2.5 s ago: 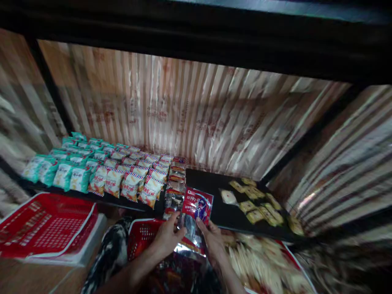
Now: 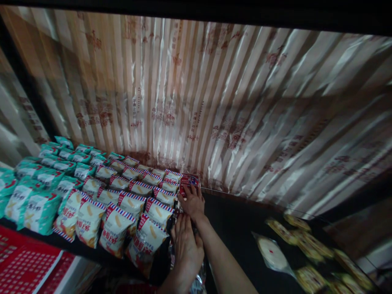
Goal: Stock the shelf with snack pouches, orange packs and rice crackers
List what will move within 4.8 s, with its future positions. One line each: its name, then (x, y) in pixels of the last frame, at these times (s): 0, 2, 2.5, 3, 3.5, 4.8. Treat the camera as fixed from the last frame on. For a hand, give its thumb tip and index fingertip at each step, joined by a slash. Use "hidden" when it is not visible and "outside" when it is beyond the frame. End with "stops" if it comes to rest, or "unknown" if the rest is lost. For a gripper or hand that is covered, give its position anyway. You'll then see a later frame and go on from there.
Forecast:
red and silver snack pouch: hidden hidden hidden hidden outside (206, 282)
right hand: (180, 194)/(185, 186) outside unknown

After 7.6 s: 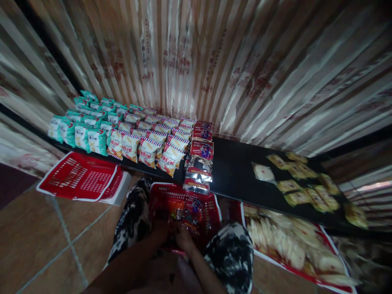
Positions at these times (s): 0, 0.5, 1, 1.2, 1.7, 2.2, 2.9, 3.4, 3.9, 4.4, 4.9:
red and silver snack pouch: hidden hidden hidden hidden (189, 229) (208, 217) (234, 202) (227, 175) (222, 153) (206, 146) (202, 144)
left hand: (169, 228)/(171, 221) (173, 242)/(171, 240) (171, 226)/(172, 228) (174, 235)/(175, 233) (180, 214)/(180, 208) (203, 237)/(201, 230) (219, 210)/(220, 211) (199, 188)/(206, 186) (209, 184)/(210, 171) stops

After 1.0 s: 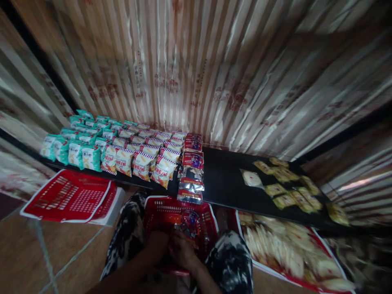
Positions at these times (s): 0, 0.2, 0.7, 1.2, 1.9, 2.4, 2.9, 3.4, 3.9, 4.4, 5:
red and silver snack pouch: hidden hidden (183, 240) (199, 223) (223, 208) (215, 183) (210, 163) (196, 157) (192, 155) stops
left hand: (166, 243)/(168, 245) (170, 252)/(170, 249) (174, 226)/(173, 220) (195, 246)/(195, 241) (210, 218)/(212, 220) (191, 198)/(197, 195) (201, 193)/(201, 180) (200, 194)/(199, 179) (199, 193)/(201, 181) (196, 192)/(200, 181) (195, 191)/(199, 181)
right hand: (171, 247)/(167, 246) (178, 246)/(171, 246) (197, 234)/(194, 234) (214, 229)/(211, 228) (232, 215)/(235, 208) (224, 188)/(227, 186) (218, 165)/(221, 165) (202, 153)/(207, 151) (199, 153)/(203, 149) (196, 156)/(199, 152) (194, 157)/(197, 152)

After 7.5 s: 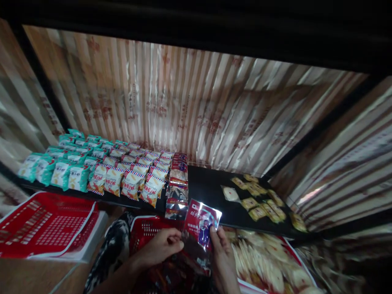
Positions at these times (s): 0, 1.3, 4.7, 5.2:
red and silver snack pouch: (199, 235) (201, 172) (178, 171) (178, 171)
left hand: (182, 243)/(184, 242) (196, 191)/(198, 178) unknown
right hand: (211, 227)/(207, 225) (203, 176)/(208, 173) (180, 238)/(178, 239) (170, 245)/(165, 247)

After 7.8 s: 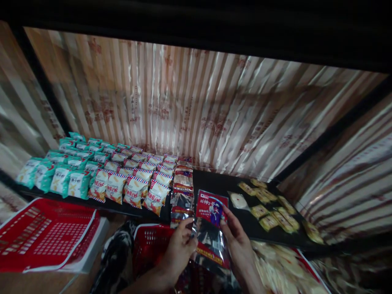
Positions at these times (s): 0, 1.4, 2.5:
red and silver snack pouch: (211, 228) (187, 165) (186, 164)
left hand: (199, 238)/(193, 220) (189, 178)/(191, 169) (188, 182)/(191, 175)
right hand: (222, 219)/(224, 208) (192, 164)/(190, 163) (179, 161)/(181, 158)

